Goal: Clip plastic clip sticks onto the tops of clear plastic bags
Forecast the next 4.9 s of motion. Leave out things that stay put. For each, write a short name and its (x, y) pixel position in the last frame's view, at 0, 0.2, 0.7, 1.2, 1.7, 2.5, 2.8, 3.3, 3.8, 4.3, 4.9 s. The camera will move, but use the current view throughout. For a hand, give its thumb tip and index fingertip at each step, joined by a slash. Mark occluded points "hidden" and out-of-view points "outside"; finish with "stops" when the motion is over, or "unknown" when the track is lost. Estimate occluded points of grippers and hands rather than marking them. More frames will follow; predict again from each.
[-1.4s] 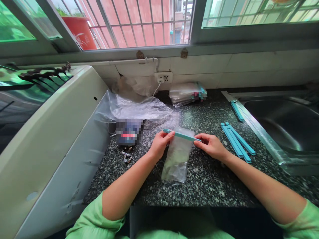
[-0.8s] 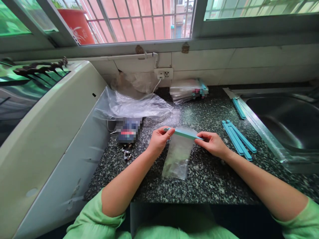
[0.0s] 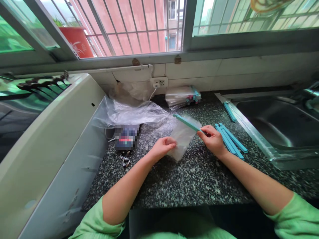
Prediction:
clear plastic bag: (182, 138) (182, 132) (181, 97) (179, 94) (176, 95) (179, 95) stops
teal clip stick: (188, 123) (188, 121) (189, 92) (190, 90) (192, 89) stops
clear plastic bag: hidden hidden hidden hidden (150, 113) (160, 101) (178, 125) (178, 141) (184, 156) (185, 148) (188, 134)
left hand: (177, 145)/(176, 143) (174, 139)/(172, 139) (169, 99)/(168, 95) (168, 93)/(166, 90) (147, 98)/(145, 96) (158, 112)/(158, 116) (171, 136)/(169, 133) (162, 147)/(167, 145) (172, 164)/(175, 165) (165, 156)/(171, 155) (191, 160)/(184, 151)
right hand: (197, 132)/(196, 132) (197, 128)/(197, 128) (194, 96)/(193, 100) (191, 92)/(193, 94) (180, 94)/(182, 93) (160, 107)/(162, 111) (189, 131)/(188, 134) (196, 146)/(190, 146) (190, 139)/(191, 136) (200, 131)/(199, 133) (207, 126)/(205, 128)

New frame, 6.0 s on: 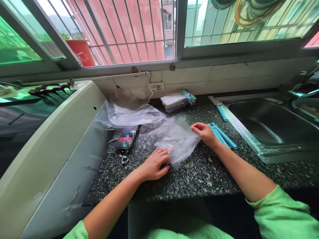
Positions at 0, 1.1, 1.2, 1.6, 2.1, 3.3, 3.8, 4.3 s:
clear plastic bag: (177, 141) (188, 149) (189, 153) (184, 147) (186, 149) (178, 147) (175, 132) (172, 129)
left hand: (167, 166)/(169, 165) (183, 178)/(187, 171) (184, 187)/(189, 175) (176, 180)/(181, 165) (160, 163)/(167, 155) (167, 161)/(171, 150) (169, 151)/(169, 152) (161, 142)/(162, 145)
right hand: (190, 127)/(191, 130) (200, 127)/(199, 128) (198, 131)/(197, 132) (196, 131)/(196, 132) (198, 136)/(196, 121) (199, 142)/(201, 147) (186, 118)/(191, 123) (190, 139)/(191, 139)

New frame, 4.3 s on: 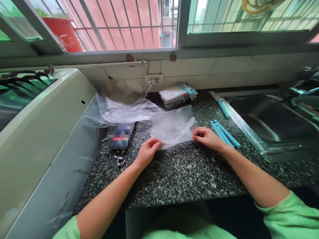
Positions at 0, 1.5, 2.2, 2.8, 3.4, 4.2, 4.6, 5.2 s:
clear plastic bag: (173, 127) (173, 133) (172, 133) (174, 137) (171, 140) (175, 138) (175, 143) (171, 152)
left hand: (161, 142)/(162, 145) (157, 143)/(156, 135) (162, 151)/(160, 137) (156, 150)/(161, 148) (155, 140)/(153, 133) (166, 150)/(167, 140) (168, 155)/(167, 144) (170, 156)/(165, 158)
right hand: (192, 138)/(193, 138) (193, 150)/(192, 148) (193, 140)/(193, 143) (193, 140)/(188, 141) (188, 136)/(193, 142) (194, 129)/(189, 124) (190, 132)/(190, 131) (186, 139)/(188, 139)

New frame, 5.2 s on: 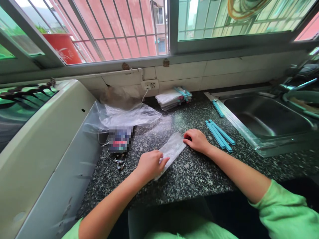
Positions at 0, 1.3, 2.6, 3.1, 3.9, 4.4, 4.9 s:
clear plastic bag: (169, 152) (166, 161) (169, 153) (163, 150) (159, 148) (160, 151) (164, 156)
teal clip stick: (218, 109) (218, 109) (218, 109) (218, 108) (210, 109) (180, 123) (172, 135)
left hand: (168, 157)/(163, 158) (163, 136)/(161, 139) (169, 141)/(169, 143) (164, 137)/(164, 138) (162, 135)/(159, 139) (163, 138)/(161, 140) (166, 142)/(166, 141)
right hand: (184, 139)/(185, 139) (170, 140)/(171, 139) (191, 118)/(192, 121) (217, 111)/(224, 113) (213, 114)/(215, 115) (187, 128)/(190, 129) (180, 140)/(183, 140)

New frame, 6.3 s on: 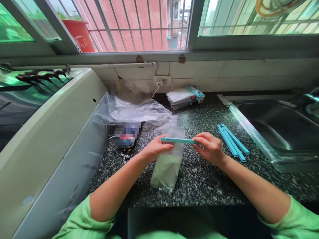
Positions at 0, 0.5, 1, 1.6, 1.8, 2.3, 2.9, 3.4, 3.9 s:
teal clip stick: (179, 141) (181, 139) (181, 140) (180, 139) (179, 139) (185, 136) (198, 132) (198, 132) (198, 135)
left hand: (176, 147)/(173, 143) (168, 130)/(172, 139) (169, 132)/(171, 145) (168, 133)/(171, 143) (167, 131)/(170, 143) (164, 131)/(166, 141) (160, 129)/(162, 138) (158, 128)/(162, 137) (161, 129)/(164, 139)
right hand: (194, 143)/(191, 141) (194, 142)/(192, 140) (193, 142)/(191, 142) (193, 142)/(191, 141) (193, 141)/(191, 140) (195, 138)/(195, 136) (200, 134)/(199, 132) (203, 132)/(202, 130) (196, 137)/(196, 135)

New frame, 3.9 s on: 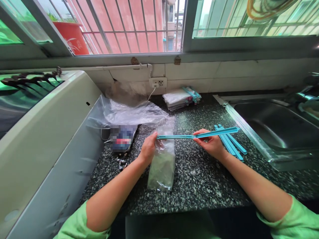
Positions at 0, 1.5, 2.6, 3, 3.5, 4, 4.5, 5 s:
clear plastic bag: (162, 159) (171, 168) (169, 167) (169, 168) (169, 170) stops
teal clip stick: (194, 137) (189, 142) (189, 143) (188, 143) (181, 141) (174, 141) stops
left hand: (158, 132)/(161, 142) (177, 146)/(175, 149) (172, 141)/(170, 144) (172, 142)/(171, 145) (174, 143)/(172, 147) (175, 143)/(173, 146) (177, 146)/(176, 145) (176, 146)/(176, 145)
right hand: (194, 138)/(193, 136) (190, 144)/(191, 143) (191, 145)/(190, 141) (193, 144)/(191, 142) (191, 146)/(190, 143) (189, 148)/(185, 144) stops

